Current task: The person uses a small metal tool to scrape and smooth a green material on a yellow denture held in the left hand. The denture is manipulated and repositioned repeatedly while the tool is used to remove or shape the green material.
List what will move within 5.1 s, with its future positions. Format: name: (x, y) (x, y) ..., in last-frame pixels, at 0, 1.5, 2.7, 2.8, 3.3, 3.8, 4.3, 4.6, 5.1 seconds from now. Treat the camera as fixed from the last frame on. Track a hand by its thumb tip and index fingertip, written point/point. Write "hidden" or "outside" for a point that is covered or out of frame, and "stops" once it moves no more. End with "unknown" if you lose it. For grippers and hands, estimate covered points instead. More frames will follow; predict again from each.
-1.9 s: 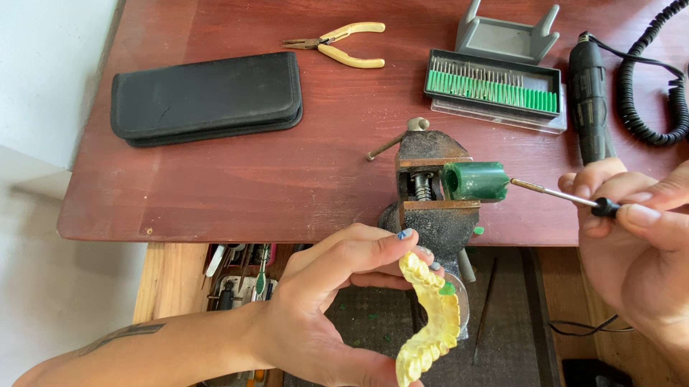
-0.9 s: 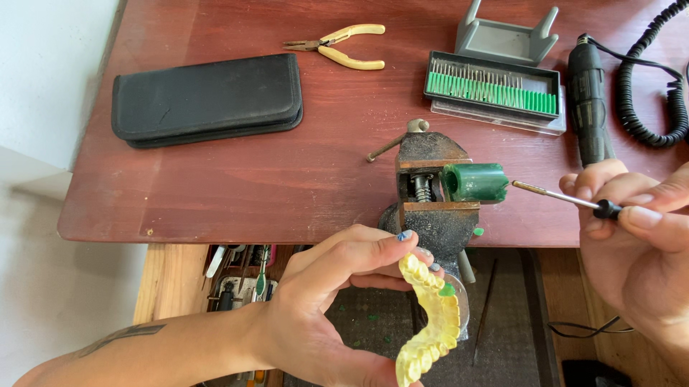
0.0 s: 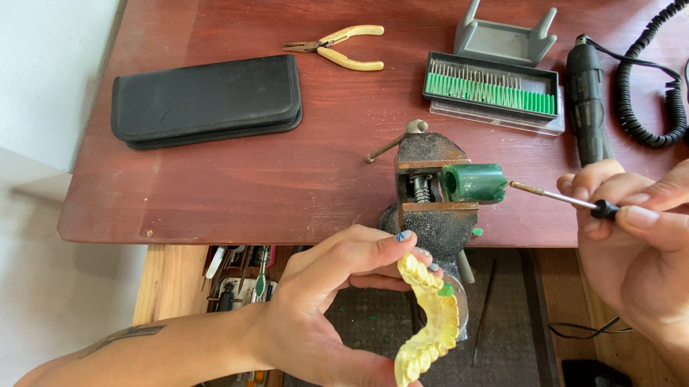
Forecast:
black-handled metal wax pen: (603, 210) (600, 208) (579, 296) (571, 298) (543, 266) (571, 258) (579, 281) (542, 266) (527, 264)
right hand: (628, 219)/(639, 216) (628, 218)/(637, 218) (609, 315)/(618, 292) (604, 309)/(598, 290) (573, 273)/(565, 258) (600, 272)/(589, 253) (609, 286)/(603, 267) (568, 271)/(560, 255) (555, 274)/(547, 253)

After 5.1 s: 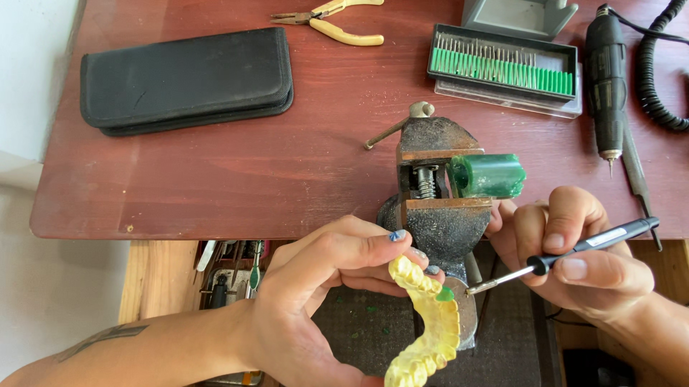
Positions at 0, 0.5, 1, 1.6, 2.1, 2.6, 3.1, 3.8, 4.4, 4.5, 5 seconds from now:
yellow denture model with green wax: (440, 327) (440, 325) (438, 326) (436, 326) (436, 327) (438, 327) (437, 327) (436, 328) (434, 330) (434, 330) (429, 335)
black-handled metal wax pen: (540, 264) (536, 267) (537, 266) (540, 265) (535, 263) (539, 263) (539, 261) (538, 261) (539, 264) (538, 264) (649, 201)
left hand: outside/(403, 243) outside/(402, 239) outside/(402, 241) outside/(400, 240) outside/(403, 241) outside/(404, 243) outside/(402, 241) outside/(402, 243) outside/(403, 245) outside/(403, 245) outside/(401, 268)
right hand: (572, 276)/(564, 253) (567, 275)/(558, 253) (571, 277)/(560, 254) (571, 274)/(561, 252) (566, 273)/(556, 251) (570, 273)/(560, 251) (570, 268)/(558, 246) (568, 266)/(556, 248) (570, 269)/(558, 249) (567, 270)/(556, 251) (674, 209)/(682, 200)

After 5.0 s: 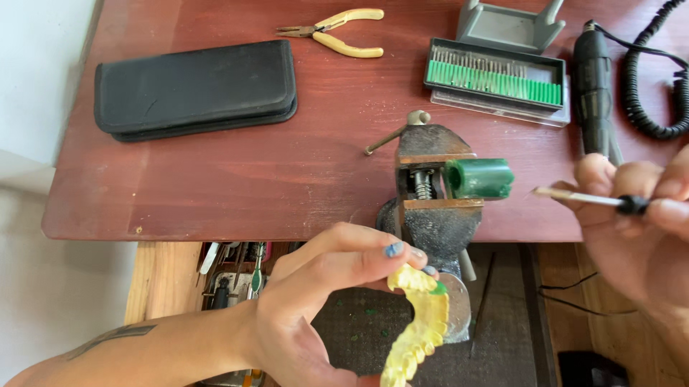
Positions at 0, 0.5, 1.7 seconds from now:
black-handled metal wax pen: (631, 204) (627, 203) (585, 203)
left hand: outside/(402, 262) outside/(397, 241) (393, 294)/(402, 234)
right hand: (654, 211)/(660, 203) (646, 210)/(648, 203) (605, 209)/(617, 203)

